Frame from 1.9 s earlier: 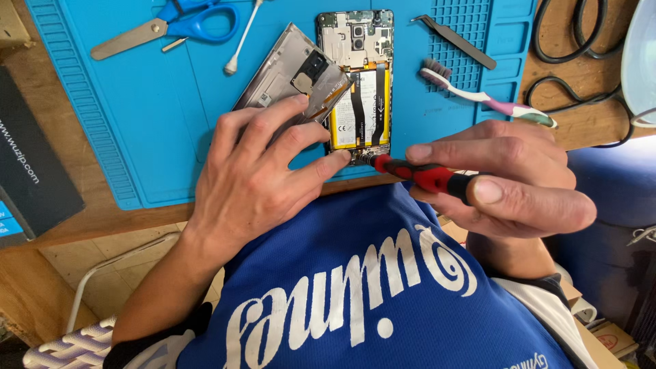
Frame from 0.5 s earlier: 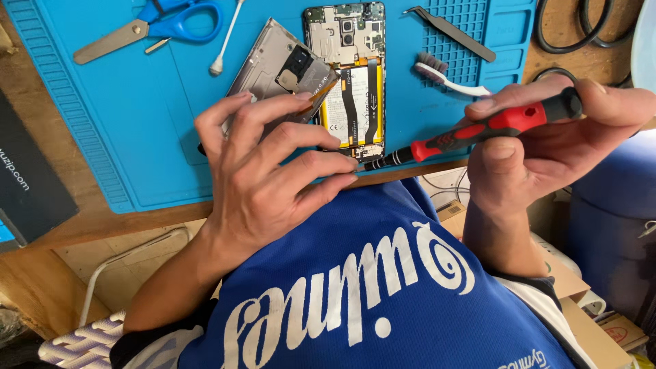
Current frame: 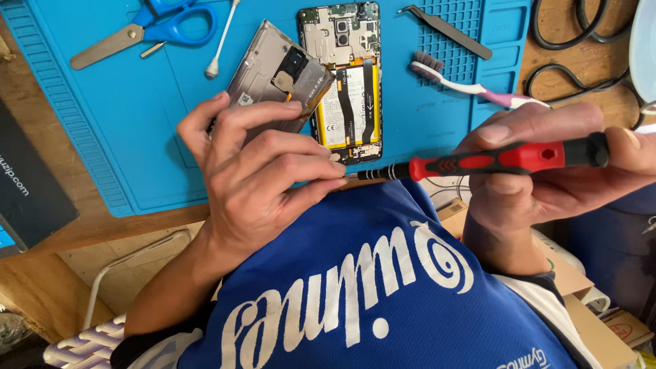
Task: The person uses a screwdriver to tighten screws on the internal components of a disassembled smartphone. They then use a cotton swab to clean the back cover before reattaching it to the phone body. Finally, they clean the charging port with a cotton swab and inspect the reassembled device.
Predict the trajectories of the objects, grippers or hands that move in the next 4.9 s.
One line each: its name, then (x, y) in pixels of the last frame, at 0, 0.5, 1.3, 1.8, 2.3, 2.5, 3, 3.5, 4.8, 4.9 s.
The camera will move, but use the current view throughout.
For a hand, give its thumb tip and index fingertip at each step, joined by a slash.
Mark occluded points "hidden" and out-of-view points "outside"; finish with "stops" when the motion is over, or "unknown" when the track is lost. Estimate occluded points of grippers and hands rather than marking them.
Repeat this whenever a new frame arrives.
red and black screwdriver: (477, 162) (478, 174) (489, 195) (548, 152) (455, 159) (439, 156) (421, 152) (419, 155) (377, 193) (366, 205)
silver phone back cover: (269, 82) (266, 83) (272, 83) (274, 87) (272, 100) (271, 102) stops
left hand: (350, 171)/(336, 164) (340, 174)/(331, 169) (363, 177)/(336, 161) (318, 139)/(317, 138) (333, 150)/(326, 161) (332, 151)/(323, 162) (328, 152)/(320, 162) (329, 152)/(321, 162) (326, 151)/(319, 159) (333, 150)/(318, 157)
right hand: (514, 189)/(613, 140) (509, 202)/(623, 160) (492, 217)/(553, 173) (585, 174)/outside (473, 162)/(573, 156) (459, 157)/(547, 159) (438, 154)/(514, 139) (437, 159)/(513, 149) (366, 211)/(426, 223) (376, 223)/(342, 162)

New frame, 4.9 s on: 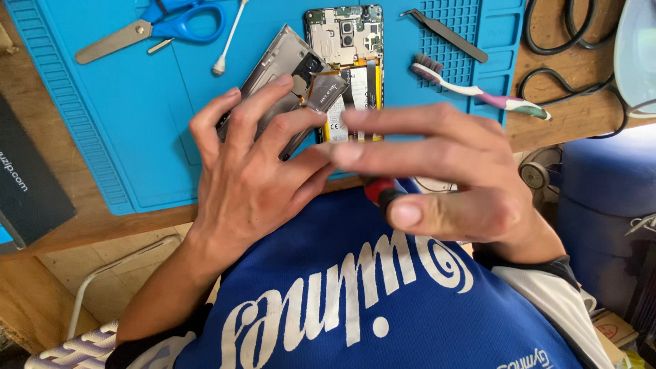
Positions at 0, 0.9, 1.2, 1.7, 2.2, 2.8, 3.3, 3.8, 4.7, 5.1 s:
red and black screwdriver: (380, 191) (409, 199) (394, 209) (398, 204) (406, 197) (412, 187) (402, 192) hidden hidden hidden
silver phone back cover: (283, 96) (290, 76) stops
left hand: (341, 143)/(326, 150) (402, 219)/(392, 162) (387, 206)/(378, 172) (385, 191)/(362, 176) (259, 140)/(255, 148) (244, 112)/(252, 110) (286, 106)/(285, 120) (392, 193)/(375, 177) (272, 131)/(286, 124) (388, 163)/(350, 153)
right hand: (390, 208)/(356, 149) (398, 241)/(447, 218) (414, 229)/(404, 229) (426, 220)/(417, 218) (383, 225)/(444, 225) (385, 223)/(464, 208) (378, 207)/(455, 220) (405, 178)/(396, 185) (386, 200)/(383, 165) (403, 173)/(414, 177)

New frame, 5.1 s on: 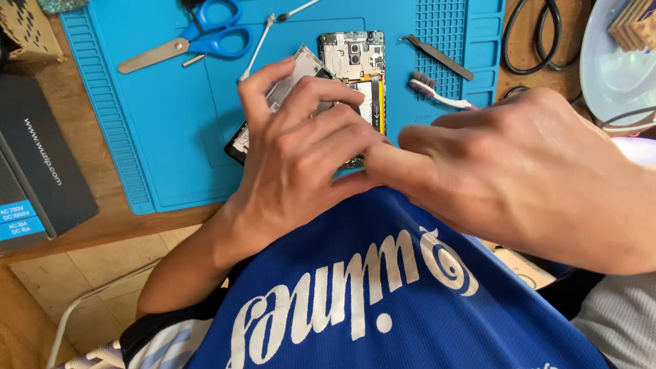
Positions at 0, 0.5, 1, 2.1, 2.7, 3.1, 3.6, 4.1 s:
red and black screwdriver: hidden (411, 156) (385, 159) hidden hidden (418, 152) (435, 143) (489, 140)
silver phone back cover: (283, 96) (283, 96) (283, 96) (283, 96) (283, 96) (283, 96) (283, 96) (307, 93)
left hand: (400, 145)/(367, 142) (377, 142)/(381, 144) (337, 109)/(352, 124) (323, 111)/(346, 121) (316, 114)/(345, 122) (315, 114)/(343, 125) (322, 112)/(349, 128) (361, 142)/(361, 151)
right hand: (410, 161)/(420, 162) (375, 186)/(454, 140) (363, 186)/(435, 153) (419, 152)/(422, 166) (373, 183)/(434, 161) (375, 192)/(439, 130) (424, 163)/(444, 135) (514, 142)/(536, 126)

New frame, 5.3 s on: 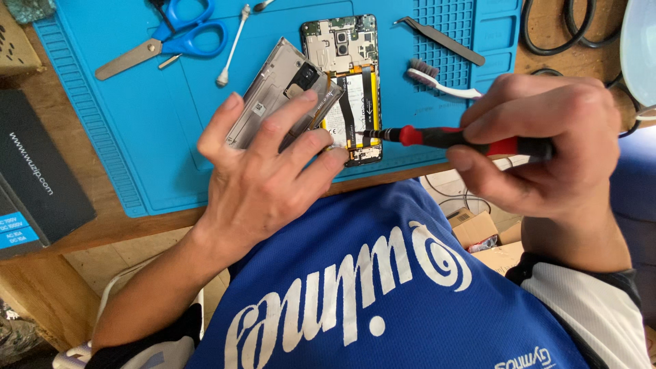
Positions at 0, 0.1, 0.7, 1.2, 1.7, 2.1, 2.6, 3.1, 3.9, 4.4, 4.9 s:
red and black screwdriver: (454, 137) (476, 132) (529, 124) (521, 122) (506, 120) (498, 122) (505, 123) (499, 123) (496, 122) (493, 124) (488, 130)
silver phone back cover: (277, 99) (276, 103) (276, 107) (276, 107) (276, 107) (276, 107) (276, 107) (273, 108) (255, 89) stops
left hand: (337, 135)/(334, 156) (348, 131)/(327, 152) (349, 127)/(344, 130) (354, 131)/(356, 130) (303, 126)/(314, 144) (349, 123)/(336, 146) (356, 133)/(352, 137) (369, 157)/(355, 160) (369, 143)/(349, 149) (368, 145)/(349, 146) (345, 149)/(336, 143)
right hand: (448, 149)/(469, 147) (482, 142)/(511, 122) (548, 128)/(593, 112) (537, 127)/(583, 106) (519, 128)/(570, 101) (514, 132)/(557, 104) (520, 134)/(566, 104) (515, 132)/(558, 104) (512, 132)/(557, 103) (508, 135)/(555, 102) (500, 143)/(550, 108)

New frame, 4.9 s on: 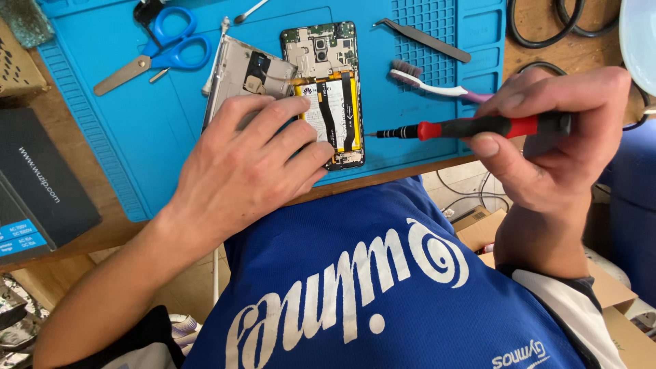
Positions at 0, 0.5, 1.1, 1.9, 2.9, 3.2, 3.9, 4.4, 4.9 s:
red and black screwdriver: (466, 127) (373, 151) (354, 153) (353, 154) (298, 169) (303, 169) (304, 174) (356, 153) (463, 108)
left hand: (328, 151)/(316, 145) (306, 155)/(306, 166) (300, 156)/(290, 170) (316, 165)/(264, 155) (310, 165)/(266, 150) (308, 164)/(268, 149) (309, 164)/(272, 152) (312, 159)/(281, 160) (314, 143)/(312, 143)
right hand: (478, 139)/(529, 102) (370, 152)/(391, 162) (359, 147)/(371, 146) (358, 150)/(370, 158) (312, 188)/(300, 169) (322, 198)/(311, 162) (324, 196)/(319, 180) (371, 163)/(373, 153) (498, 118)/(524, 91)

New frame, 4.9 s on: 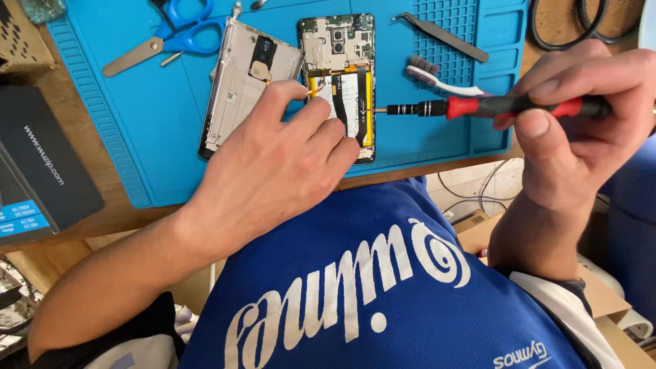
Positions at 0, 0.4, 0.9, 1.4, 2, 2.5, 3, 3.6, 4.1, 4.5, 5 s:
red and black screwdriver: (492, 106) (507, 101) (517, 100) (507, 100) (507, 97) (505, 95) (542, 101) (403, 180) stops
left hand: (334, 134)/(333, 134) (357, 151)/(336, 146) (359, 153)/(338, 146) (356, 151)/(342, 148) (360, 147)/(354, 153) (364, 152)/(358, 161) (370, 145)/(355, 154) (369, 148)/(356, 153) (373, 163)/(355, 164) (357, 133)/(357, 146) (333, 163)/(339, 156)
right hand: (531, 116)/(556, 91) (551, 106)/(571, 85) (557, 105)/(583, 81) (542, 103)/(570, 77) (540, 102)/(567, 73) (536, 98)/(567, 73) (575, 126)/(600, 79) (391, 179)/(408, 167) (393, 177)/(411, 169) (392, 178)/(395, 163) (388, 184)/(382, 157)

